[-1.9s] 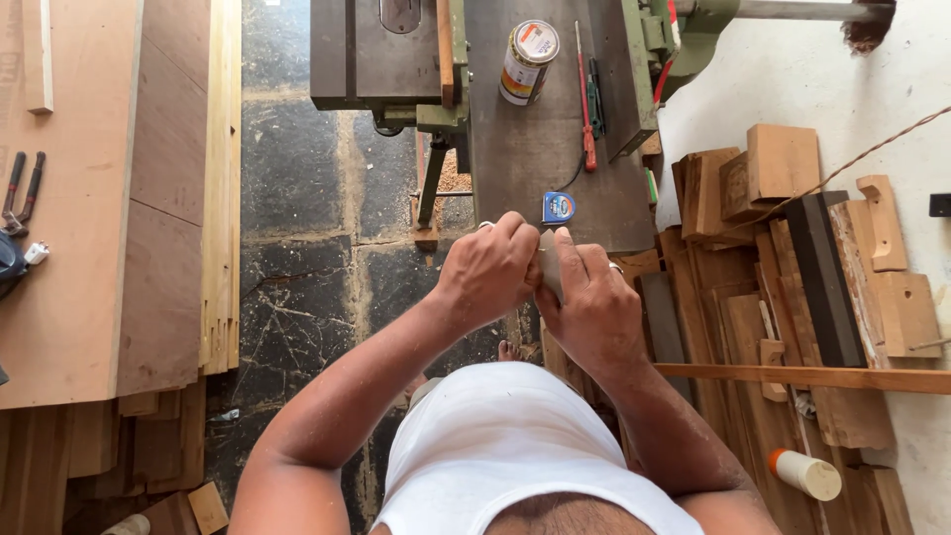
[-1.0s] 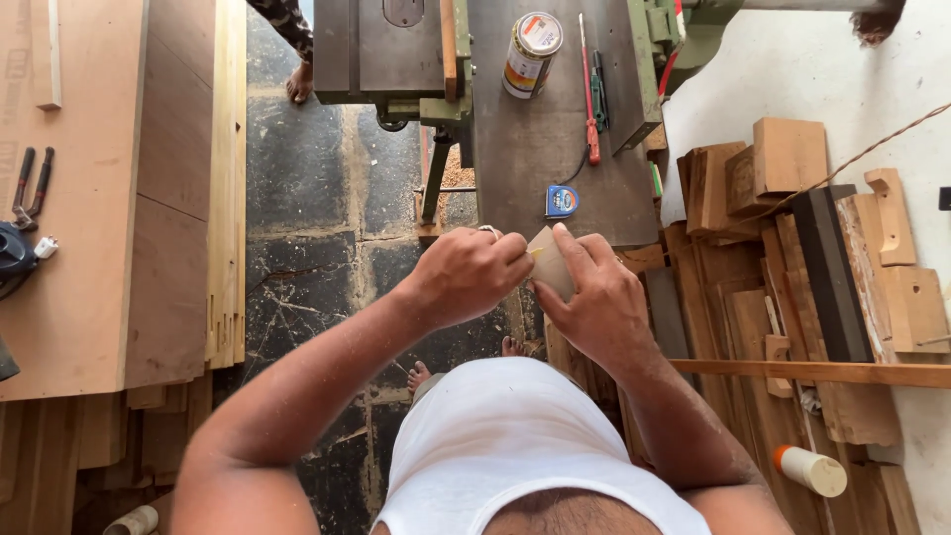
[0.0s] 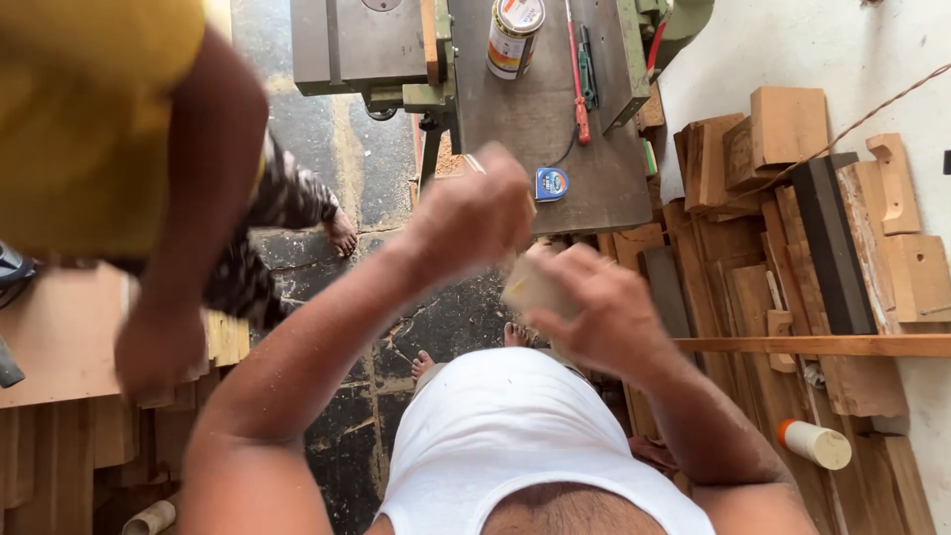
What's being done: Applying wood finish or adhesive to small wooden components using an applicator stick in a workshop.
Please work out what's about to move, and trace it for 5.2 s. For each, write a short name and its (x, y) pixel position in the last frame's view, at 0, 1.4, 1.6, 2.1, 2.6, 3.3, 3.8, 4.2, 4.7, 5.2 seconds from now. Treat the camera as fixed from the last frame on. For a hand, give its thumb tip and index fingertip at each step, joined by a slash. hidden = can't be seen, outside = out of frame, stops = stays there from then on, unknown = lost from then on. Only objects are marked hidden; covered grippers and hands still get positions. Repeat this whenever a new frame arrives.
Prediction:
small rectangular laminate glue spreader: (535, 288) (521, 277) (508, 264) (426, 318) (372, 394) (225, 454) (93, 430) (34, 404) outside outside
left hand: (522, 202)/(510, 203) (495, 277)/(483, 267) (472, 244)/(464, 257) (378, 343)/(373, 329) (314, 409)/(334, 413) (160, 504)/(188, 492) (33, 485)/(39, 474) outside outside outside
right hand: (530, 306)/(543, 240) (509, 309)/(520, 246) (490, 304)/(508, 235) (417, 312)/(410, 308) (353, 384)/(345, 382) (216, 444)/(212, 436) (91, 416)/(83, 419) (56, 387)/(57, 386) outside outside

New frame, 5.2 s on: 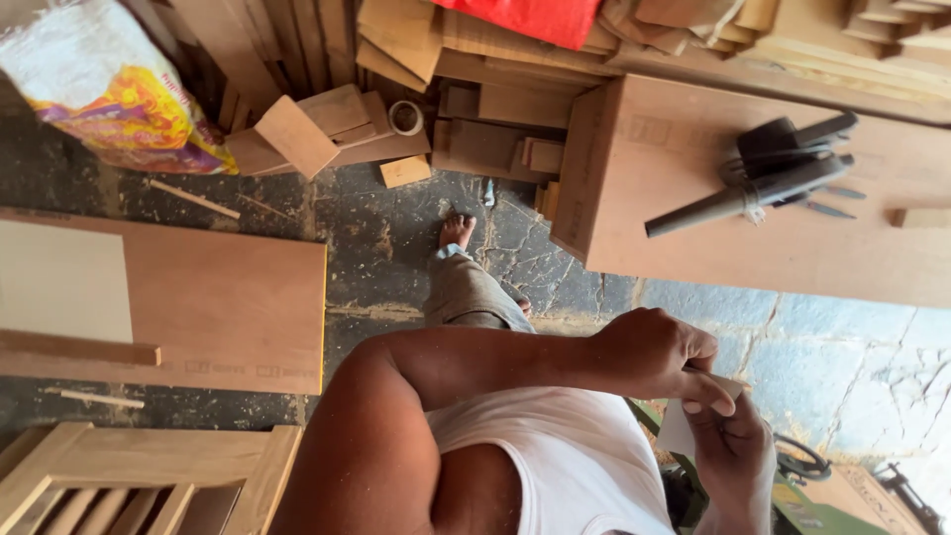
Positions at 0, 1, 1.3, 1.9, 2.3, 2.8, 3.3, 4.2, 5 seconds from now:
small rectangular laminate glue spreader: (687, 421) outside outside outside outside outside outside outside outside
left hand: (724, 415)/(681, 382) outside outside outside outside outside outside outside outside
right hand: (693, 400)/(693, 392) outside outside outside outside outside outside outside outside

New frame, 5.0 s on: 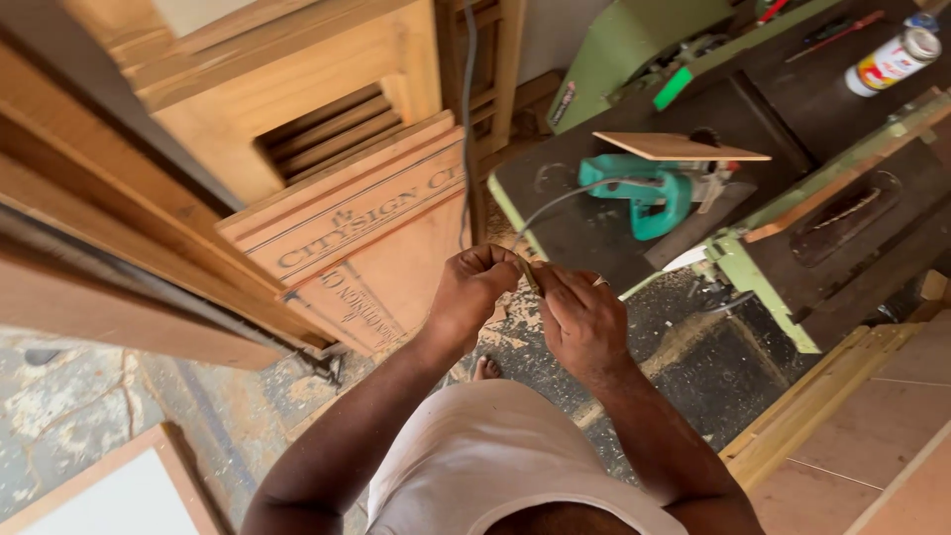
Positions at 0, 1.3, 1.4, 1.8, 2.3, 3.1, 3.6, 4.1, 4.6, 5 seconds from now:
small rectangular laminate glue spreader: (530, 278) (607, 221) (603, 219) (619, 224) (645, 212) (598, 219) (619, 221) (625, 227) (613, 211) (626, 222)
left hand: (518, 265)/(523, 269) (591, 204)/(589, 193) (589, 202)/(586, 193) (600, 203)/(591, 201) (602, 272)/(600, 268) (586, 207)/(585, 194) (595, 221)/(591, 213) (563, 245)/(545, 260) (601, 201)/(597, 192) (614, 207)/(608, 196)
right hand: (539, 286)/(540, 269) (603, 222)/(605, 208) (600, 221)/(602, 207) (608, 224)/(612, 206) (641, 213)/(638, 215) (590, 222)/(593, 208) (605, 224)/(613, 209) (629, 213)/(626, 200) (604, 214)/(610, 199) (605, 224)/(620, 208)

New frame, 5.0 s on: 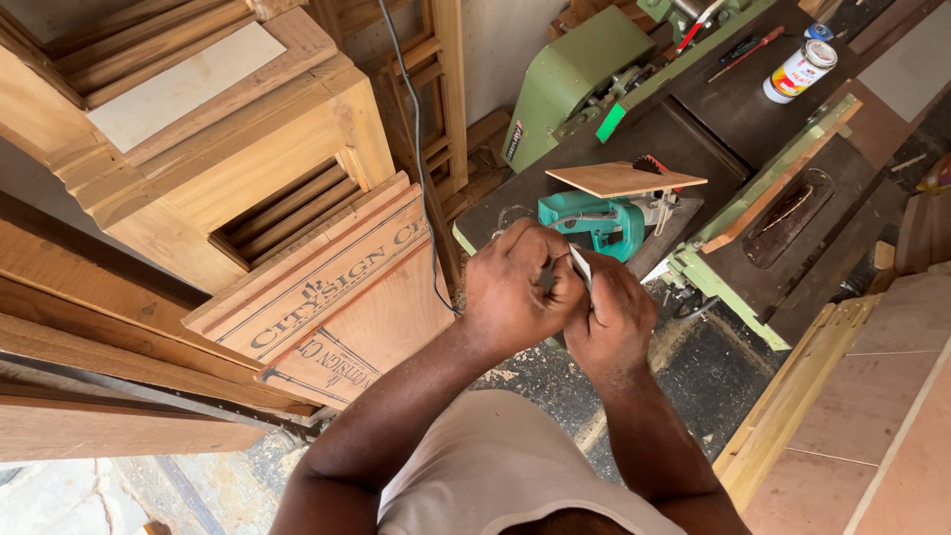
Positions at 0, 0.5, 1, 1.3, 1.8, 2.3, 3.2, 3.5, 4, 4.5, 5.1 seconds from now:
small rectangular laminate glue spreader: (581, 270) (594, 253) (564, 285) (564, 276) (524, 279) (522, 273) (524, 259) (527, 262) (561, 274) (543, 291) (540, 270)
left hand: (567, 258)/(559, 251) (565, 335)/(567, 329) (460, 270)/(438, 297) (481, 285)/(485, 273) (495, 280)/(502, 275) (486, 273)/(486, 271) (526, 260)/(522, 269) (525, 266)/(521, 271) (500, 271)/(492, 292) (517, 265)/(512, 256) (520, 260)/(517, 252)
right hand: (562, 273)/(573, 256) (588, 258)/(593, 253) (566, 279)/(562, 266) (557, 285)/(542, 277) (514, 305)/(528, 264) (530, 284)/(534, 275) (532, 274)/(536, 254) (534, 273)/(536, 256) (571, 268)/(570, 258) (555, 287)/(554, 269) (536, 295)/(536, 235)

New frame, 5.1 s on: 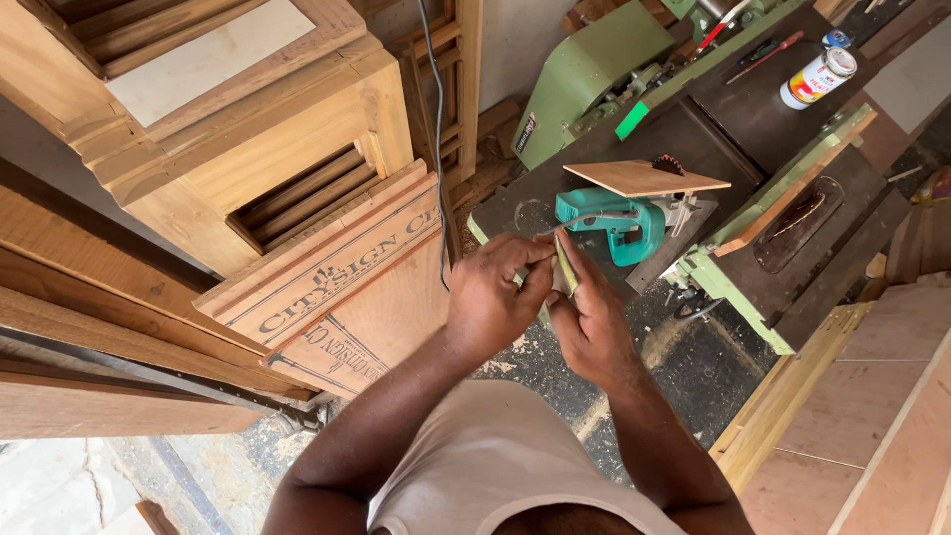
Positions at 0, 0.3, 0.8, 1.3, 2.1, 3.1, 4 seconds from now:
small rectangular laminate glue spreader: (565, 267) (566, 272) (586, 285) (579, 304) (585, 284) (577, 329) (583, 328)
left hand: (546, 256)/(543, 248) (555, 262)/(547, 259) (551, 287)/(548, 281) (536, 282)/(531, 301) (594, 299)/(593, 244) (596, 302)/(583, 301) (579, 264)/(583, 270)
right hand: (558, 291)/(562, 231) (560, 297)/(571, 232) (573, 306)/(583, 242) (606, 323)/(590, 253) (573, 302)/(583, 250) (574, 311)/(574, 308) (569, 304)/(552, 297)

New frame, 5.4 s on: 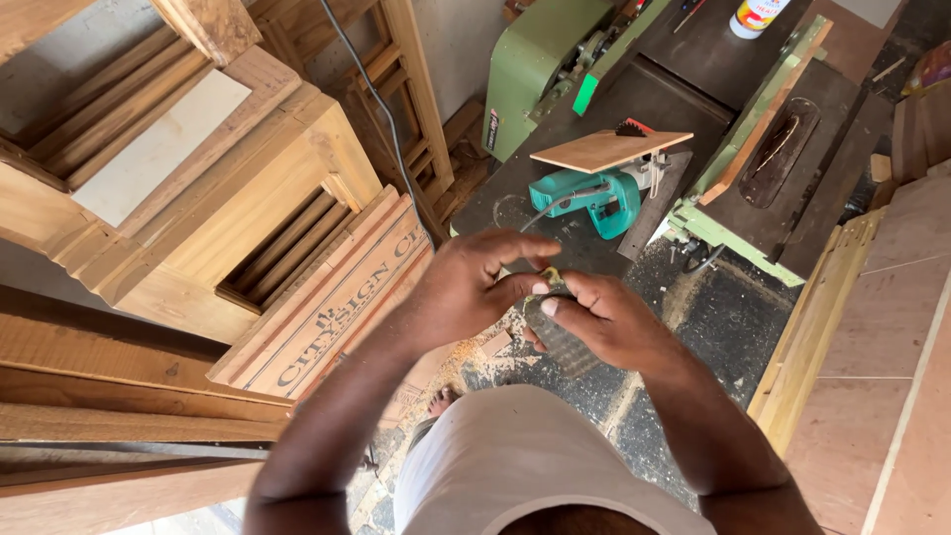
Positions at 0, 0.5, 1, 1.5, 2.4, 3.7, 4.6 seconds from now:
small rectangular laminate glue spreader: (562, 324) (562, 331) (566, 324) (580, 304) (563, 322) (565, 307) (555, 311)
left hand: (537, 256)/(547, 250) (540, 289)/(548, 272) (548, 288)/(543, 287) (487, 280)/(467, 304) (561, 253)/(533, 283) (558, 251)/(553, 268) (555, 235)/(547, 258)
right hand: (543, 305)/(528, 303) (548, 301)/(554, 308) (550, 292)/(539, 297) (573, 280)/(553, 277) (562, 302)/(557, 292) (566, 291)/(562, 282) (559, 292)/(558, 294)

